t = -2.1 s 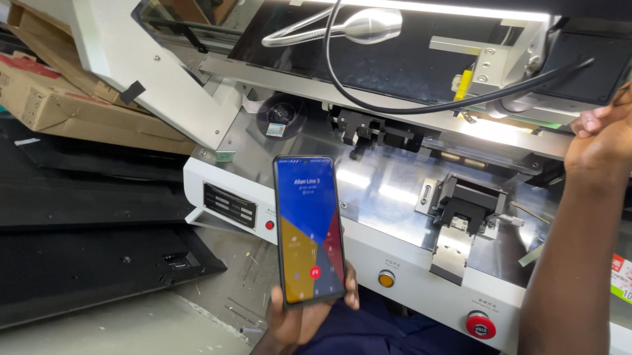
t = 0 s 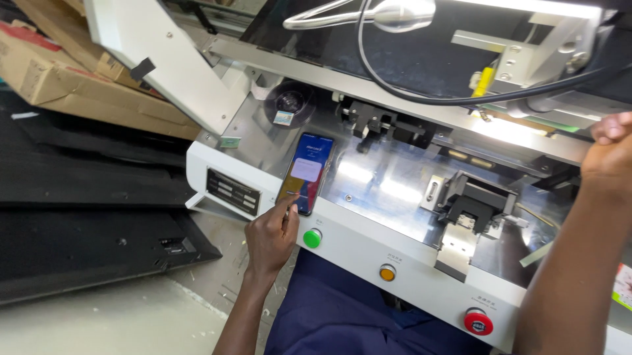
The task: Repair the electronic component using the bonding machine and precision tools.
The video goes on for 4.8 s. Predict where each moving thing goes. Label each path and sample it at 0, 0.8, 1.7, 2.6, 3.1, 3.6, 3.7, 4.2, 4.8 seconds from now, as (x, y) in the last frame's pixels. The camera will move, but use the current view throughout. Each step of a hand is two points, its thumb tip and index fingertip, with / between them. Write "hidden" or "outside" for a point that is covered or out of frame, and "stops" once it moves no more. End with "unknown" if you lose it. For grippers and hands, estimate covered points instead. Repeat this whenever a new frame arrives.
left hand: (293, 208)/(298, 195) (386, 274)/(379, 262) (388, 268)/(380, 259) (313, 73)/(306, 73) (321, 52)/(313, 59) (321, 53)/(311, 75) (331, 53)/(321, 73) (320, 52)/(304, 71) (314, 142)/(305, 121)
right hand: (629, 116)/(627, 121) outside outside outside outside outside outside outside outside

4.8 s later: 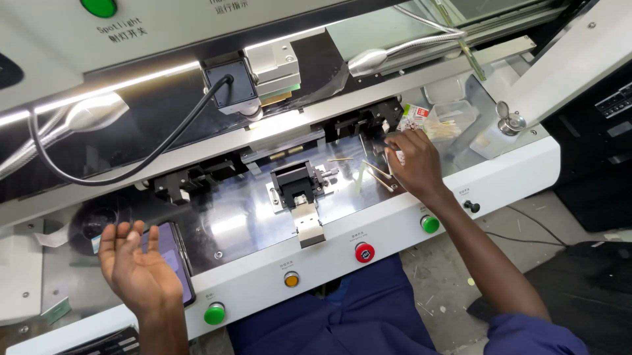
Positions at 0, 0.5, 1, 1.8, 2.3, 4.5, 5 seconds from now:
red, white and green packaging card: (397, 158) (404, 168) (410, 172) (290, 130) (274, 127) (280, 120) (369, 163)
left hand: (133, 238)/(110, 228) (208, 295)/(191, 285) (241, 256)/(230, 243) (244, 246)/(236, 233) (247, 242)/(239, 231) unknown
right hand: (391, 151)/(387, 141) (413, 177)/(411, 156) (412, 181)/(419, 165) (306, 124)/(306, 118) (298, 122)/(290, 107) (294, 136)/(284, 127) (387, 170)/(379, 161)

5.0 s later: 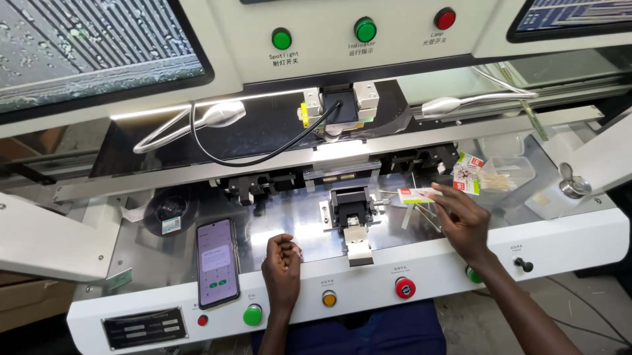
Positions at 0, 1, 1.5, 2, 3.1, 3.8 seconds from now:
red, white and green packaging card: (419, 195) (440, 201) (451, 204) stops
wooden cotton swab: hidden (415, 200) (495, 178) (587, 194) (355, 147) (353, 148)
right hand: (436, 205)/(430, 195) (420, 202)/(424, 203) (500, 178)/(500, 180) (592, 192)/(585, 182) (363, 149)/(355, 145) (361, 149)/(363, 160)

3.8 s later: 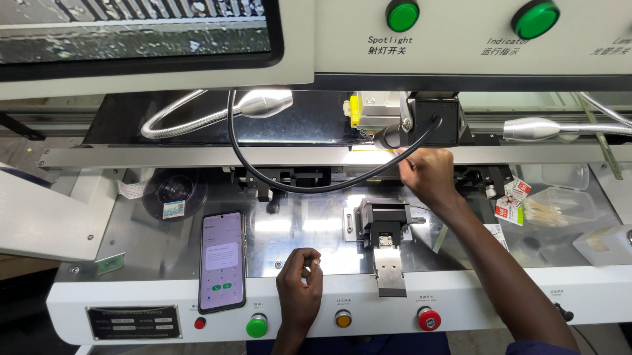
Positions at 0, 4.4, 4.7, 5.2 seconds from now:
red, white and green packaging card: (495, 236) (470, 255) (484, 276) (484, 276)
small amber flexible circuit film: hidden (188, 301) (341, 332) (425, 323)
left hand: (314, 262)/(320, 261) (176, 307)/(177, 302) (321, 331)/(328, 329) (367, 312)/(370, 280)
right hand: (402, 156)/(402, 169) (482, 278)/(477, 265) outside/(371, 323) (427, 327)/(432, 326)

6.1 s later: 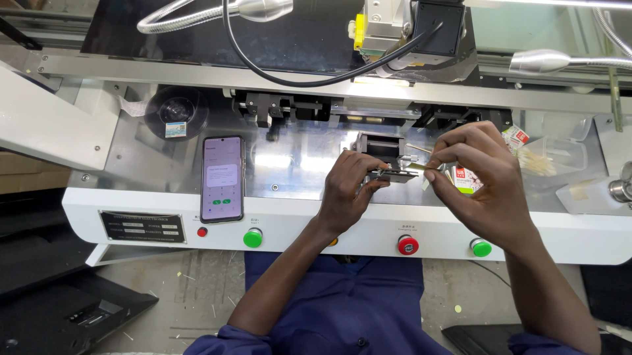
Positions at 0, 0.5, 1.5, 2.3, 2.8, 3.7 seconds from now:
small amber flexible circuit film: (420, 167) (401, 167) (397, 163) hidden hidden hidden
hinged metal clamp lid: (393, 175) (391, 173) (392, 172) (366, 196) hidden hidden
left hand: (387, 178)/(385, 168) (388, 178)/(384, 167) (392, 179)/(384, 164) (333, 192)/(347, 179) (97, 332)/(117, 321) outside
right hand: (426, 169)/(430, 171) (411, 170)/(414, 168) (409, 166)/(414, 163) unknown

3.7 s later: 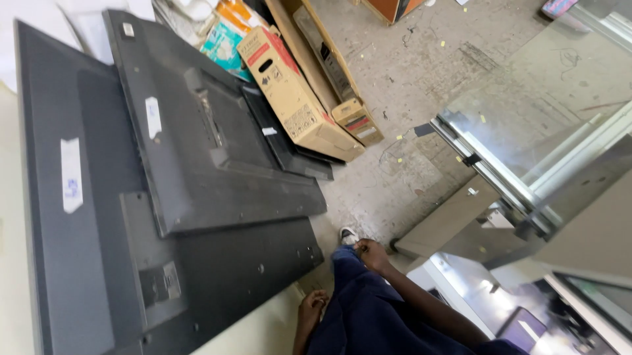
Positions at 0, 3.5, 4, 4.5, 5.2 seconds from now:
right hand: (361, 251)/(354, 247) outside unknown

